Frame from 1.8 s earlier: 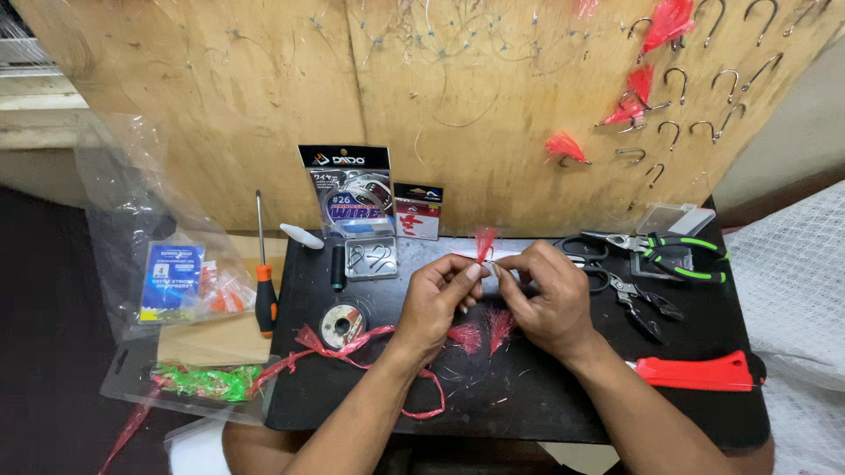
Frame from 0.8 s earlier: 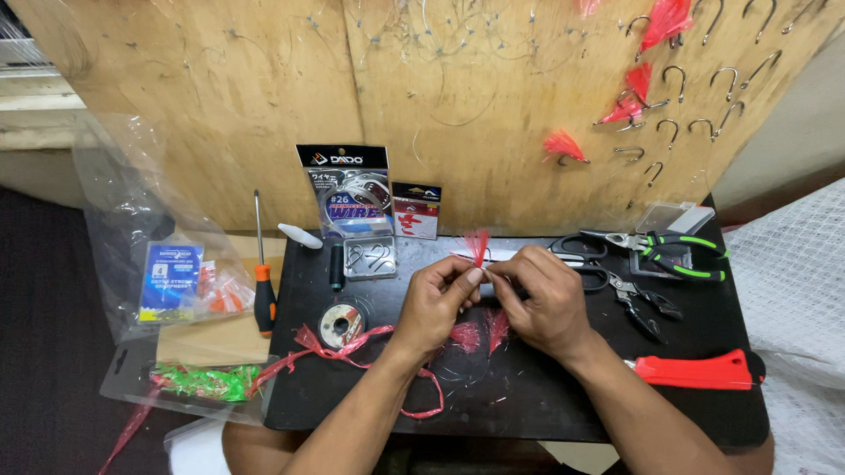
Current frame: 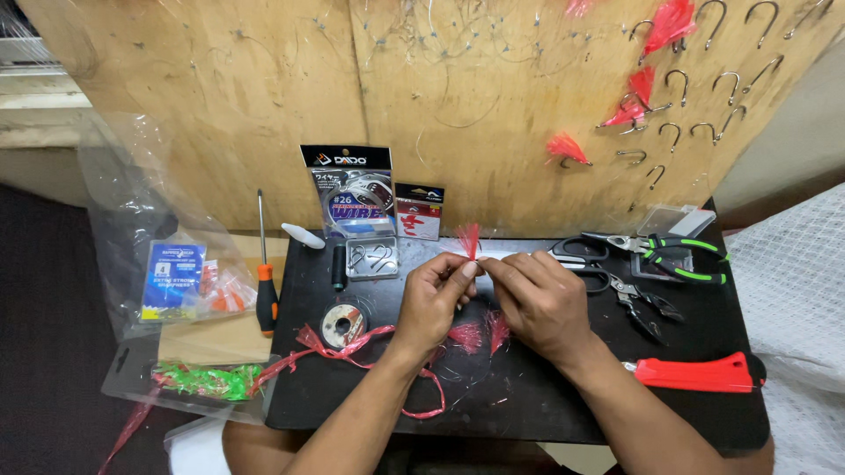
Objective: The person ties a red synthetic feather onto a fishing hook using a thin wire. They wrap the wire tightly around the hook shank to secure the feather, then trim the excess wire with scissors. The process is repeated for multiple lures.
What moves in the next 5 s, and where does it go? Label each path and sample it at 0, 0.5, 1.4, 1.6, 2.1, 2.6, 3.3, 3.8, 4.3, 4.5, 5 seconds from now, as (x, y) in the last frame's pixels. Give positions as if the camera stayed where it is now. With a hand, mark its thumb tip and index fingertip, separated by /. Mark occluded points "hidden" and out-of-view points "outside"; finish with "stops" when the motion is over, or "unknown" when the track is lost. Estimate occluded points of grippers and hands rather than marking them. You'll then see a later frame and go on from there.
fishing hook with red synthetic feather: (471, 244) (476, 247) (479, 248) (476, 246) (481, 248) (495, 259) (479, 249) (489, 251) (499, 256) (504, 261) (482, 246)
thin metal wire pin: (479, 260) (487, 263) (498, 261) (488, 267) (488, 266) (522, 240) (490, 266) (492, 265) (508, 255) (519, 244) (491, 265)
left hand: (473, 263)/(478, 270) (477, 267)/(482, 275) (479, 268)/(487, 277) (474, 267)/(483, 276) (480, 271)/(485, 278) (490, 280)/(493, 291) (478, 268)/(486, 281) (488, 273)/(488, 277) (495, 277)/(493, 283) (498, 280)/(496, 286) (480, 267)/(482, 272)
right hand: (492, 267)/(483, 263) (495, 270)/(492, 267) (506, 262)/(505, 259) (495, 274)/(493, 270) (490, 276)/(490, 270) (528, 247)/(528, 245) (496, 274)/(495, 268) (495, 271)/(495, 268) (508, 260)/(511, 259) (526, 250)/(525, 252) (497, 272)/(495, 270)

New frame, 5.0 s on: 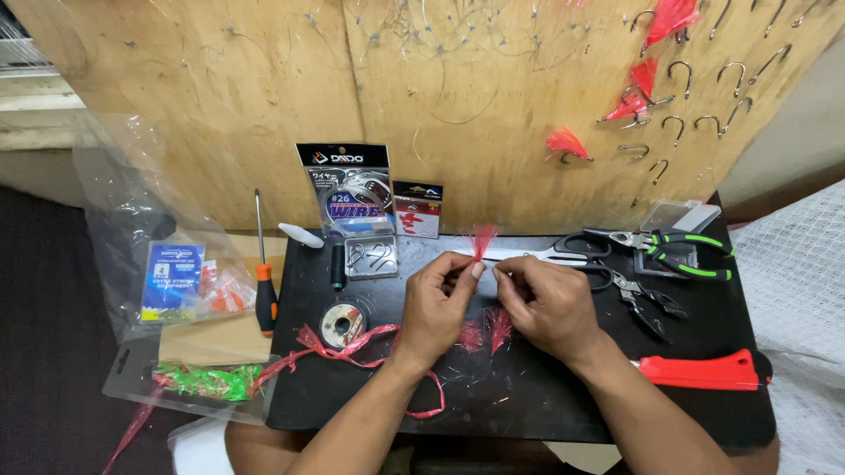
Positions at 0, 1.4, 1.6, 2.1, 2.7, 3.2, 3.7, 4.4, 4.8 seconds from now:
fishing hook with red synthetic feather: (481, 244) (496, 248) (500, 252) (506, 261) (480, 244) (483, 244) (484, 245) (486, 246) (495, 252)
thin metal wire pin: (490, 263) hidden hidden (516, 245) (492, 260) (488, 264) hidden hidden hidden
left hand: (479, 265)/(481, 270) (487, 272)/(487, 276) (489, 273)/(490, 277) (498, 280)/(497, 284) (480, 263)/(484, 269) (480, 265)/(483, 272) (481, 267)/(482, 273) (481, 268)/(480, 273) (488, 274)/(489, 278)
right hand: (496, 270)/(495, 268) (499, 266)/(497, 263) (502, 262)/(506, 262) (519, 252)/(520, 251) (496, 264)/(494, 262) (492, 271)/(490, 267) (491, 274)/(489, 271) (490, 270)/(489, 265) (502, 261)/(504, 258)

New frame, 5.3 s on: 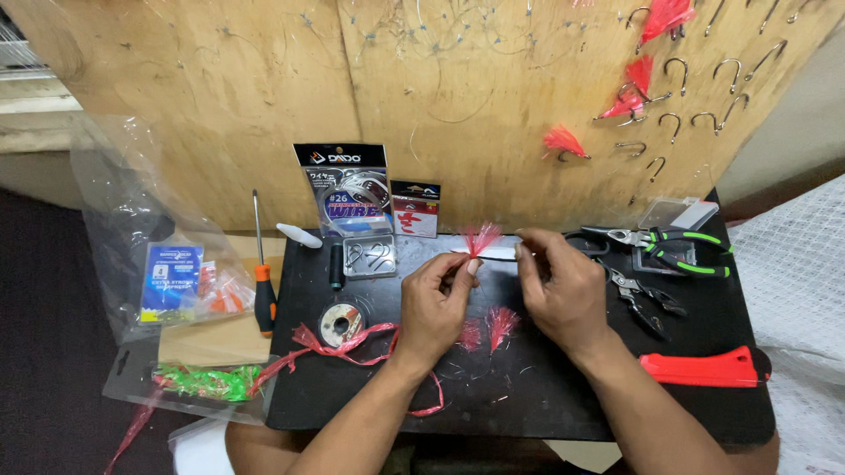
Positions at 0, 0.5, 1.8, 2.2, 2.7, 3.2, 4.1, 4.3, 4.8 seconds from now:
fishing hook with red synthetic feather: (478, 243) (479, 243) (488, 250) (475, 241) (480, 246) (474, 243) (494, 260) (502, 260) (488, 244)
thin metal wire pin: (516, 234) (486, 263) (525, 234) (486, 263) (490, 263) (498, 262) hidden hidden (506, 261)
left hand: (474, 260)/(480, 264) (473, 261)/(478, 263) (483, 270)/(485, 271) (473, 262)/(484, 266) (476, 266)/(486, 274) (469, 261)/(478, 271) (484, 273)/(489, 276) (491, 279)/(496, 282) (480, 268)/(482, 270)
right hand: (519, 246)/(518, 238) (488, 272)/(484, 271) (529, 242)/(528, 242) (489, 267)/(491, 270) (491, 268)/(491, 268) (495, 267)/(499, 268) (502, 267)/(503, 268) (514, 257)/(515, 259) (508, 263)/(514, 266)

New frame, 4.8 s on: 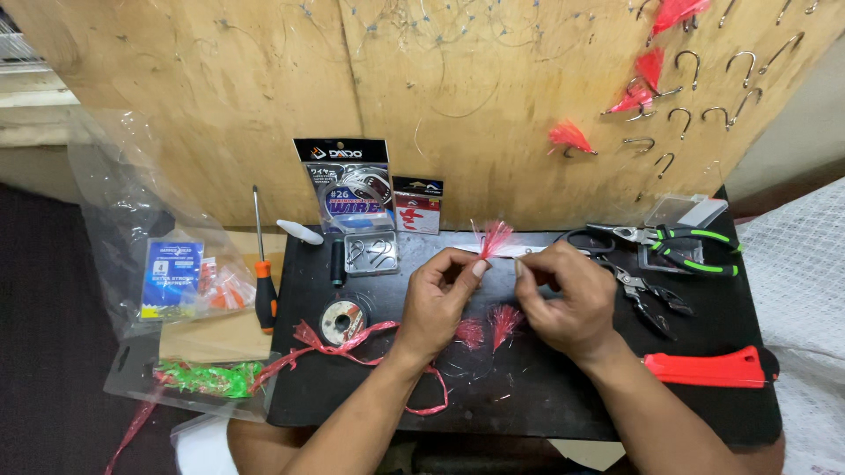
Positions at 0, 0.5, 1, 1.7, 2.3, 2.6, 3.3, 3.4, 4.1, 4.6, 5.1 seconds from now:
thin metal wire pin: (510, 259) (495, 264) (494, 265) (532, 249) (514, 260) (490, 267) (493, 264) (491, 265) stops
right hand: (512, 261)/(517, 264) (499, 270)/(500, 273) (495, 268)/(496, 271) (534, 244)/(536, 246) (516, 266)/(519, 266) (494, 272)/(495, 274) (497, 268)/(499, 270) (494, 271)/(495, 272) stops

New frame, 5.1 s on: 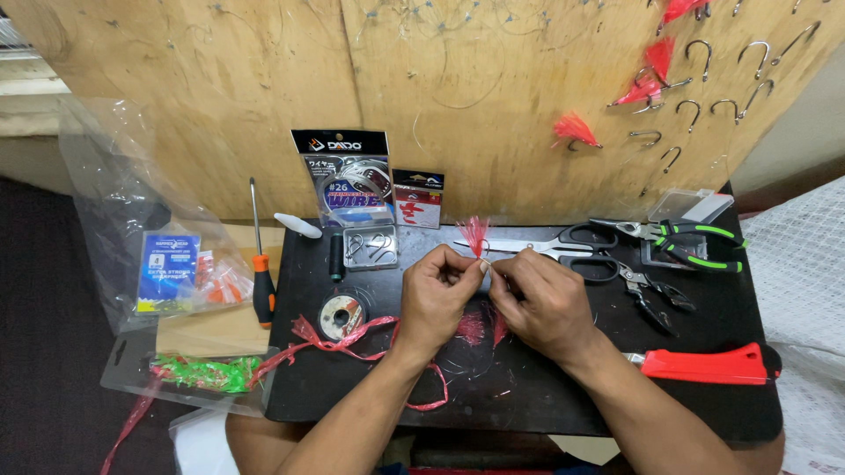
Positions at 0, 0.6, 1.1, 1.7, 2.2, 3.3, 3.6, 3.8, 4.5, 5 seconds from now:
right hand: (492, 267)/(490, 269) (490, 268)/(490, 272) (489, 268)/(490, 272) (488, 266)/(491, 271) (491, 264)/(495, 270) (504, 253)/(504, 246) (493, 265)/(489, 263) (494, 264)/(492, 262) (489, 266)/(487, 264) (488, 269)/(487, 265)

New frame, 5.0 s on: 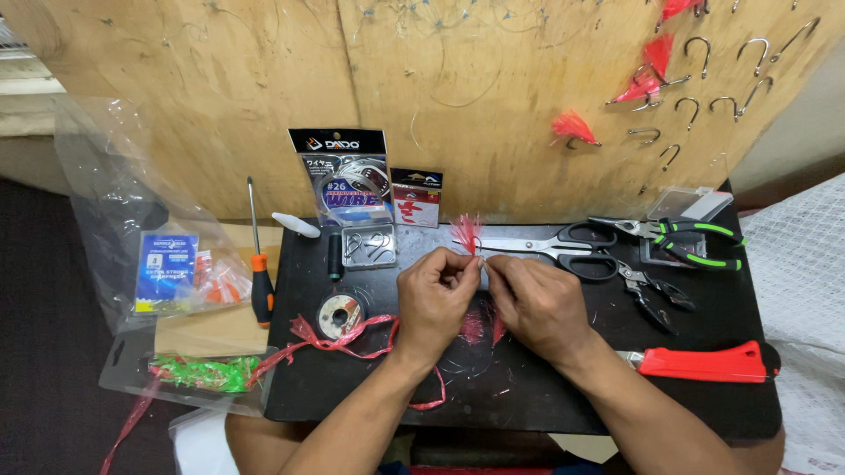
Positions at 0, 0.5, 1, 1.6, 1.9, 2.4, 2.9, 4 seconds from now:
thin metal wire pin: (482, 259) (482, 258) hidden hidden hidden hidden hidden (503, 251)
right hand: (487, 268)/(485, 264) (490, 261)/(487, 260) (488, 262)/(486, 261) (492, 256)/(490, 255) (492, 254)/(490, 254) (487, 264)/(483, 251) (488, 266)/(485, 268) (521, 252)/(513, 251)

